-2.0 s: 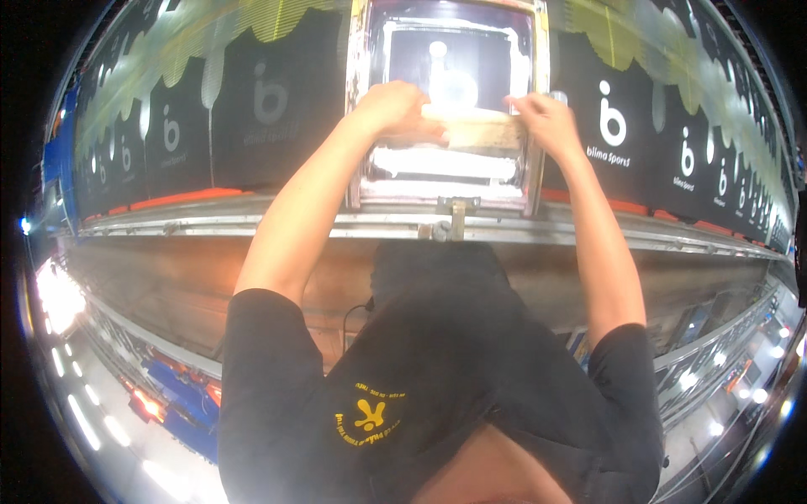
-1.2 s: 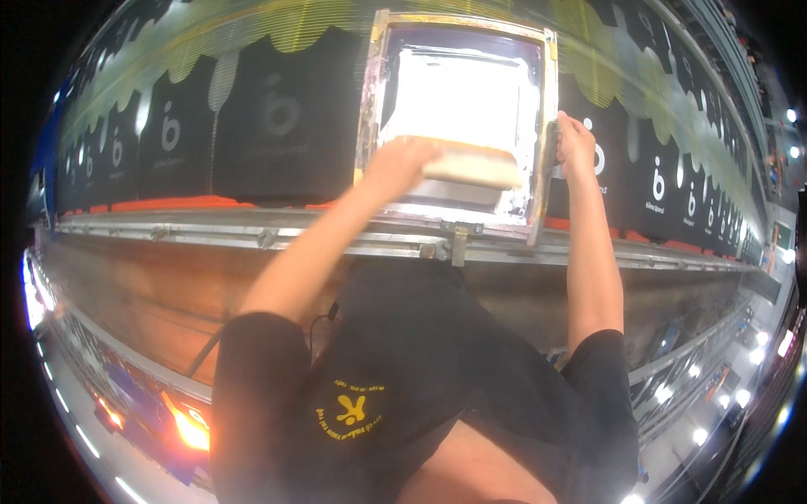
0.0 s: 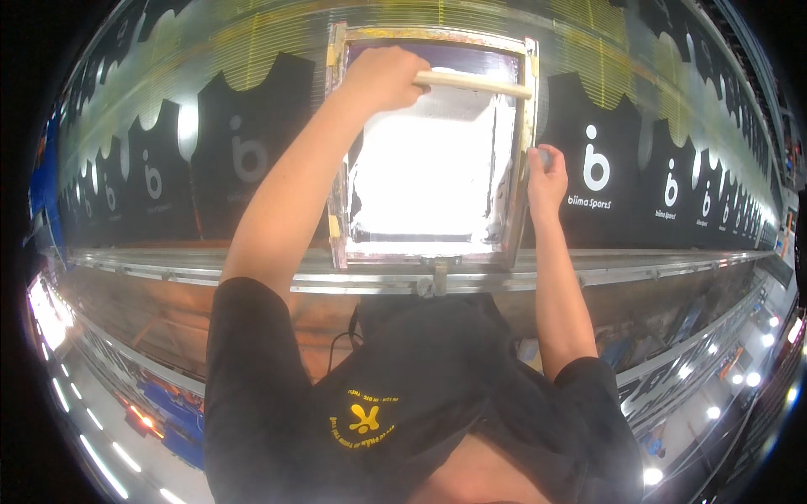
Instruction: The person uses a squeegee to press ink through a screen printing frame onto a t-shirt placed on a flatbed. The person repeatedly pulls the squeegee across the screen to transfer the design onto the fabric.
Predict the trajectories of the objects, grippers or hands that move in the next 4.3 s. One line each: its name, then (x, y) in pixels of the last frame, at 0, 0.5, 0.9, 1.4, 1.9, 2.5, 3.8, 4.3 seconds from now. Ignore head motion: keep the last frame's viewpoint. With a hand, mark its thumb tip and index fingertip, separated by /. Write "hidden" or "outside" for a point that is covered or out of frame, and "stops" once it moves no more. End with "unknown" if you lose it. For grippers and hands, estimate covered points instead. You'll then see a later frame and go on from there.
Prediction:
wooden squeegee with orange blade: (456, 82) (452, 75) (436, 219) (449, 84) (441, 194) (443, 207) (454, 206) (462, 85)
left hand: (419, 93)/(422, 84) (423, 90)/(400, 81) (403, 221)/(404, 204) (428, 107)/(398, 94) (409, 202)/(397, 190) (414, 216)/(396, 206) (440, 230)/(417, 205) (436, 103)/(415, 82)
right hand: (530, 152)/(538, 150) (468, 93)/(493, 84) (466, 221)/(474, 220) (470, 104)/(495, 98) (470, 198)/(480, 194) (478, 214)/(488, 209) (464, 227)/(491, 209) (552, 142)/(553, 148)

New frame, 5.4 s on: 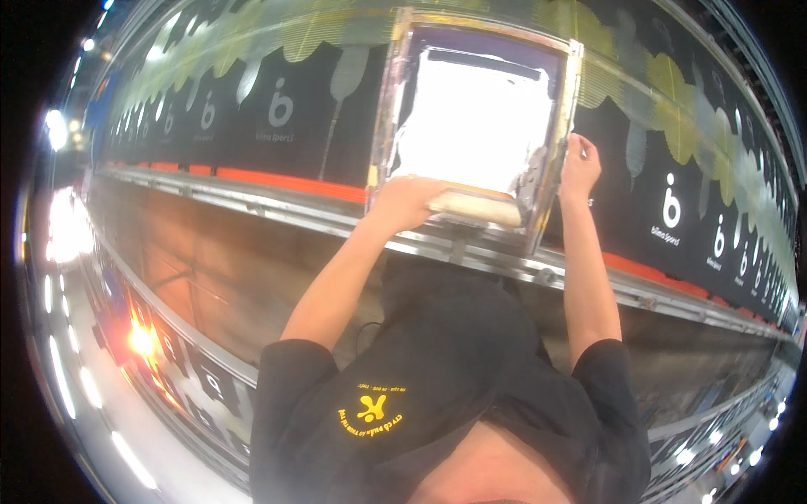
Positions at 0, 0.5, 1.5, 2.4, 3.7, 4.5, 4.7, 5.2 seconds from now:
wooden squeegee with orange blade: (459, 204) (434, 94) (409, 190) (430, 115) (433, 102) (406, 163) (432, 103) (429, 92)
screen printing frame: (477, 129) (421, 125) (410, 119) stops
left hand: (430, 207)/(443, 187) (404, 98)/(410, 93) (376, 192)/(379, 180) (401, 118)/(394, 111) (410, 107)/(395, 98) (386, 176)/(373, 161) (412, 114)/(398, 98) (402, 97)/(416, 84)
right hand: (574, 135)/(575, 137) (511, 134)/(519, 139) (437, 199)/(441, 192) (447, 122)/(463, 119) (451, 113)/(467, 107) (418, 161)/(446, 169) (525, 123)/(527, 141) (518, 121)/(520, 127)

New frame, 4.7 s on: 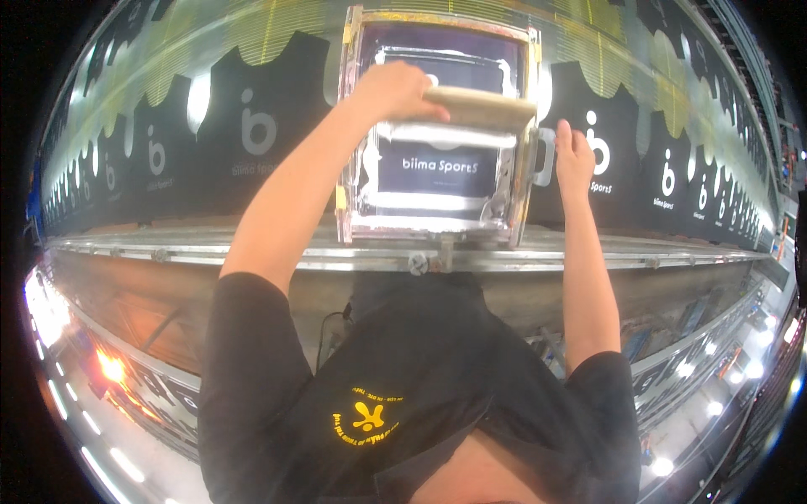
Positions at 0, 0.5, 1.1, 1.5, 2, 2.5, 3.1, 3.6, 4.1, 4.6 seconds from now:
wooden squeegee with orange blade: (464, 107) (451, 90) (372, 212) (261, 220) (271, 70) (269, 100) (263, 139) (273, 109) (267, 235) (276, 58)
screen printing frame: (440, 126) (443, 126) (366, 125) (258, 133) stops
left hand: (445, 123)/(415, 101) (419, 98)/(432, 80) (338, 222)/(351, 194) (233, 228)/(243, 207) (244, 83)/(244, 78) (249, 110)/(250, 106) (242, 151)/(232, 148) (248, 120)/(245, 115) (241, 246)/(242, 225) (253, 78)/(244, 72)
right hand: (558, 123)/(554, 136) (550, 119)/(546, 122) (499, 94)/(499, 94) (358, 110)/(366, 110) (358, 110)/(370, 111) (287, 102)/(301, 94) (288, 143)/(294, 136) (287, 116)/(304, 103) (298, 249)/(289, 233) (291, 66)/(309, 56)

